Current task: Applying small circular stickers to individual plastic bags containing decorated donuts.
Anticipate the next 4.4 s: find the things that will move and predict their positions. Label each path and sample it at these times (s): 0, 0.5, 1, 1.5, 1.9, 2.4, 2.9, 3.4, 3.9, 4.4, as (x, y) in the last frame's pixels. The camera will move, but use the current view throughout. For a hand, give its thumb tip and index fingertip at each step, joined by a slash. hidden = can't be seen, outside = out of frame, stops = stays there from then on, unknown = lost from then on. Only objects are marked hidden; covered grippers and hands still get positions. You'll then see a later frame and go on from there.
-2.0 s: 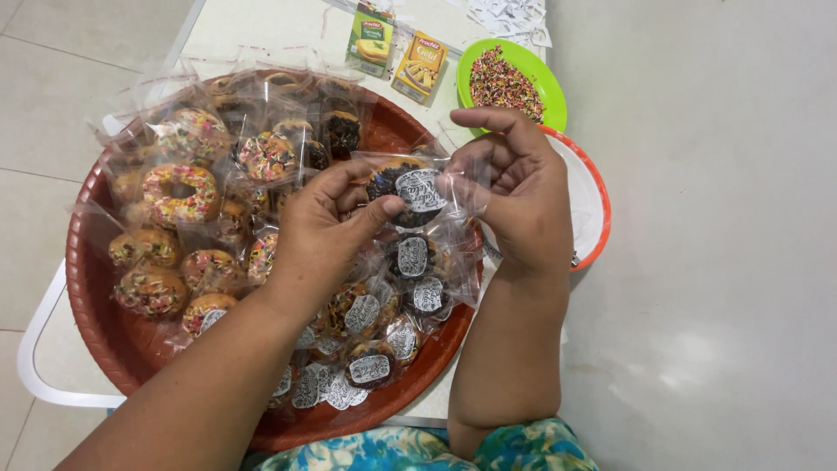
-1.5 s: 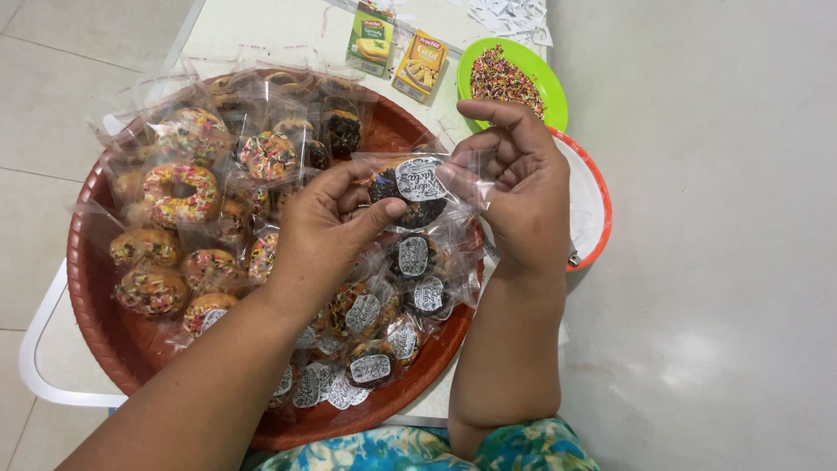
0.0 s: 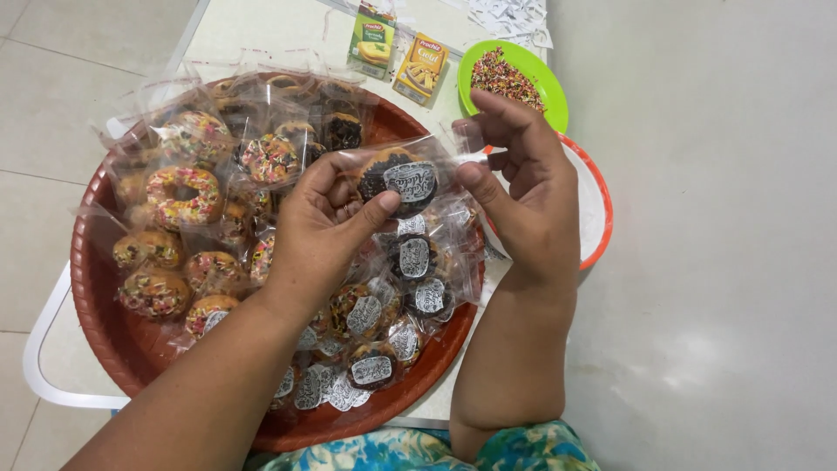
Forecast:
bagged chocolate donut: (398, 183) (421, 193) (455, 174) (438, 177) stops
white printed sticker: (409, 182) (436, 200) (460, 170) (448, 180) stops
left hand: (393, 200)/(377, 166) (409, 219)/(403, 168) (332, 192)/(317, 128) (334, 184)/(322, 138) (336, 179)/(333, 149) (413, 274)/(422, 244) (277, 187)/(289, 169) (207, 193)/(211, 178) (181, 205)/(179, 191) (239, 126)/(237, 112)
right hand: (458, 168)/(476, 98) (438, 199)/(460, 114) (465, 170)/(489, 115) (530, 162)/(548, 129) (562, 164)/(571, 141) (665, 161)/(665, 143) (806, 299)/(767, 293) (365, 386)/(352, 387) (338, 415)/(303, 402) (322, 397)/(322, 398)

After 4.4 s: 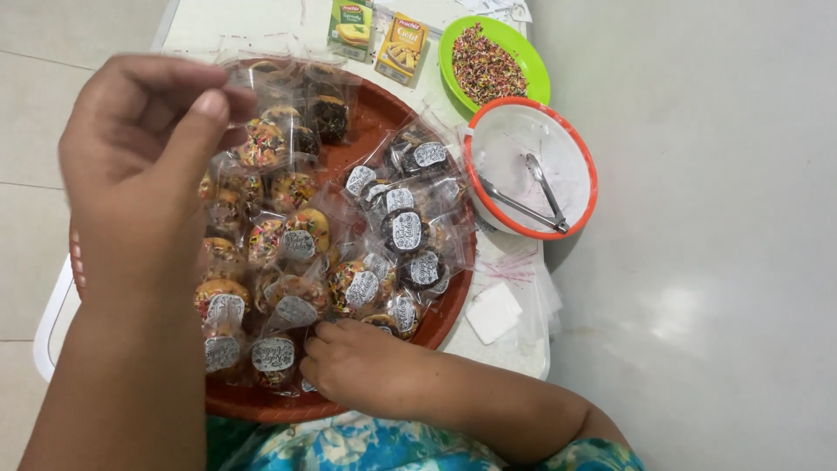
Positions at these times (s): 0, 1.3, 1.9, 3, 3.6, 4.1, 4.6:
bagged rainbow sprinkle donut: (262, 141) (280, 141) (281, 104) (382, 167) (390, 189) (389, 181) (392, 179)
white printed sticker: hidden hidden hidden (488, 133) (426, 170) (417, 174) (407, 179)
white printed sticker: hidden (410, 261) (406, 304) stops
left hand: (214, 99)/(211, 84) (298, 154)/(265, 129) (300, 123)/(279, 87) (386, 199)/(381, 140) (398, 220)/(395, 147) (398, 214)/(392, 146) (398, 211)/(391, 146)
right hand: (322, 372)/(322, 374) (407, 266)/(413, 239) (419, 247)/(410, 240) (513, 139)/(528, 129) (450, 155)/(449, 146) (435, 158)/(439, 153) (435, 153)/(421, 154)

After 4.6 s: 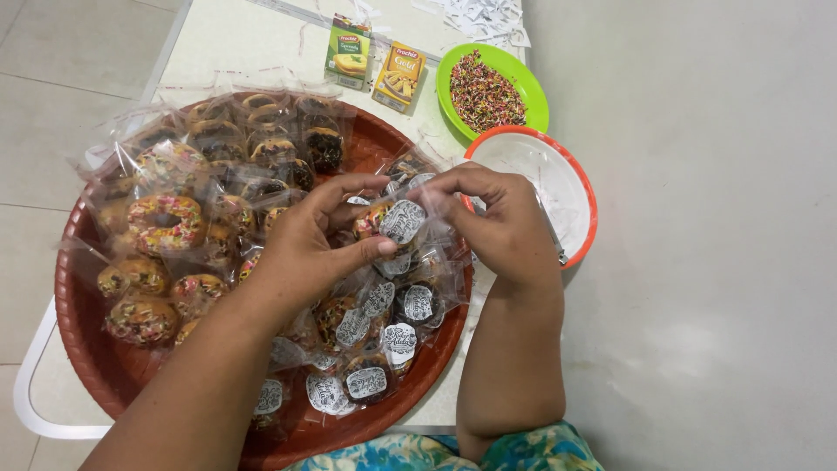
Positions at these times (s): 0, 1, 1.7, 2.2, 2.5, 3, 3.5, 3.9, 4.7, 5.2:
bagged rainbow sprinkle donut: (385, 225) (380, 221) (451, 166) (484, 212) (460, 218) (454, 235) stops
white printed sticker: (402, 221) (388, 226) (446, 164) (476, 211) hidden hidden hidden hidden hidden hidden
left hand: (392, 252)/(386, 185) (384, 238)/(380, 194) (260, 153)/(248, 126) (263, 157)/(249, 130) (261, 155)/(229, 124) (240, 159)/(248, 132) (166, 168)/(141, 131) (121, 175)/(122, 155) (122, 285)/(62, 255) (166, 321)/(135, 290)
right hand: (429, 197)/(416, 196) (392, 238)/(406, 143) (444, 181)/(459, 131) (485, 227)/(481, 176) (457, 234)/(442, 186) (461, 218)/(460, 168) (408, 271)/(397, 237) (374, 374)/(392, 374) (388, 381)/(364, 365) (384, 385)/(371, 362)

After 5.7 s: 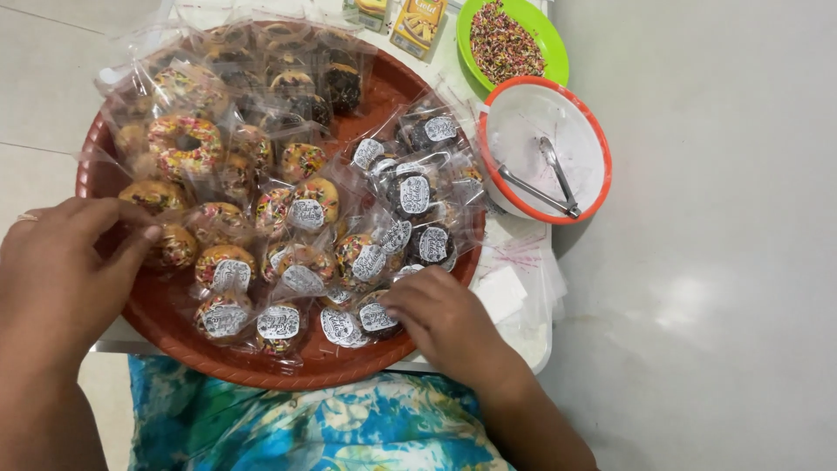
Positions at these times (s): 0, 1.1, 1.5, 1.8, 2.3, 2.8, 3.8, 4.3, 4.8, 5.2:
bagged round sprinkle donut: (167, 245) (220, 150) (295, 139) (288, 144) (296, 154) (305, 163) (356, 216) (353, 216) (350, 206) (346, 208)
white printed sticker: hidden hidden hidden hidden (416, 241) (423, 242) (407, 206) (379, 214) (366, 209) (361, 214)
left hand: (153, 232)/(143, 225) (214, 167)/(182, 127) (311, 161)/(272, 117) (301, 164)/(261, 122) (307, 171)/(280, 130) (320, 178)/(292, 136) (357, 244)/(354, 183) (364, 241)/(359, 181) (360, 236)/(353, 178) (359, 234)/(352, 178)
right hand: (394, 314)/(376, 301) (341, 335)/(340, 331) (405, 246)/(403, 233) (384, 247)/(402, 226) (409, 229)/(417, 220) (429, 241)/(430, 199) (423, 197)/(426, 176) (395, 206)/(402, 180) (441, 185)/(416, 139) (420, 205)/(405, 139)

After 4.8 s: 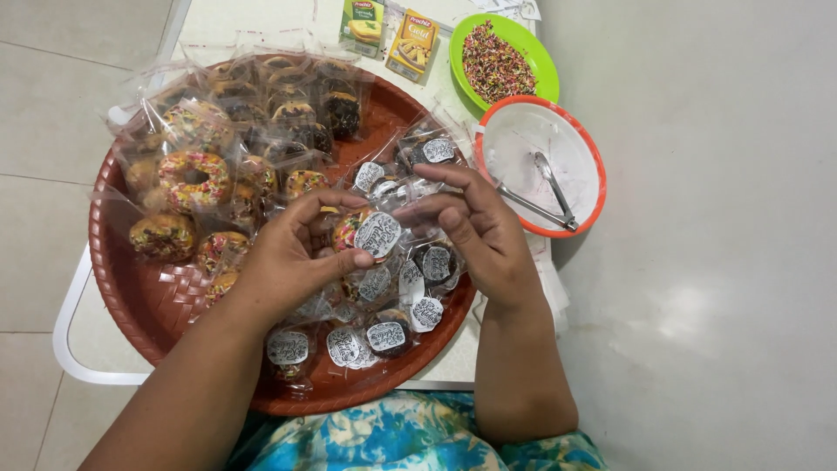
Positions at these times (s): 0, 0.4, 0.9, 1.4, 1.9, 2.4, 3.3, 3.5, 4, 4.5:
bagged round sprinkle donut: (362, 234) (359, 236) (364, 238) (367, 290) (341, 351) stops
white printed sticker: (377, 234) (372, 240) (373, 243) (377, 296) (344, 363) stops
white printed sticker: (411, 281) (411, 281) (411, 281) (411, 281) (411, 281) (411, 280) (415, 239) (417, 220) (408, 218) (434, 176)
left hand: (369, 259)/(361, 203) (368, 257)/(360, 203) (370, 261)/(359, 197) (263, 195)/(284, 153) (236, 185)/(267, 146) (241, 184)/(269, 146) (398, 271)/(398, 231) (399, 250)/(401, 232) (386, 239)/(382, 229) (111, 199)/(92, 166)
right hand: (449, 210)/(422, 166) (429, 230)/(412, 167) (396, 233)/(406, 228) (400, 275)/(413, 274) (355, 350)/(357, 347) (423, 283)/(408, 262) (406, 235)/(410, 226) (418, 225)/(407, 210) (421, 223)/(408, 220) (462, 191)/(440, 184)

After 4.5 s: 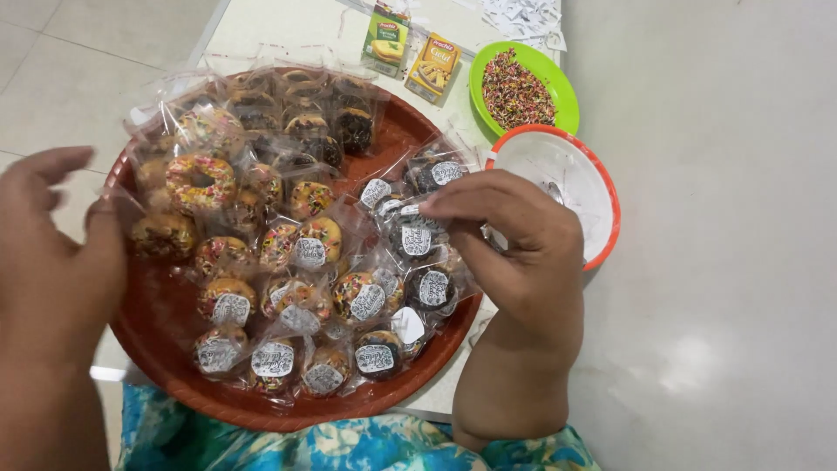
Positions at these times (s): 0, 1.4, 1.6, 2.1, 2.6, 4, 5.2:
bagged golden sprinkle donut: (162, 237) (287, 271) (305, 272) (322, 268) (320, 265) (156, 259) (156, 259)
white printed sticker: (413, 209) (360, 210) (349, 239) (336, 264) (331, 264) (158, 254) (158, 254)
white printed sticker: (386, 283) (386, 283) (386, 283) (386, 283) (386, 283) (386, 283) (408, 274)
left hand: (110, 198)/(95, 165) (270, 262)/(289, 259) (300, 257)/(324, 238) (327, 254)/(347, 241) (323, 236)/(338, 226) unknown
right hand: (453, 222)/(428, 214) (407, 215)/(373, 207) (380, 227)/(347, 230) (348, 254)/(342, 239) (354, 238)/(340, 221) (433, 200)/(427, 169) (423, 243)/(414, 216)

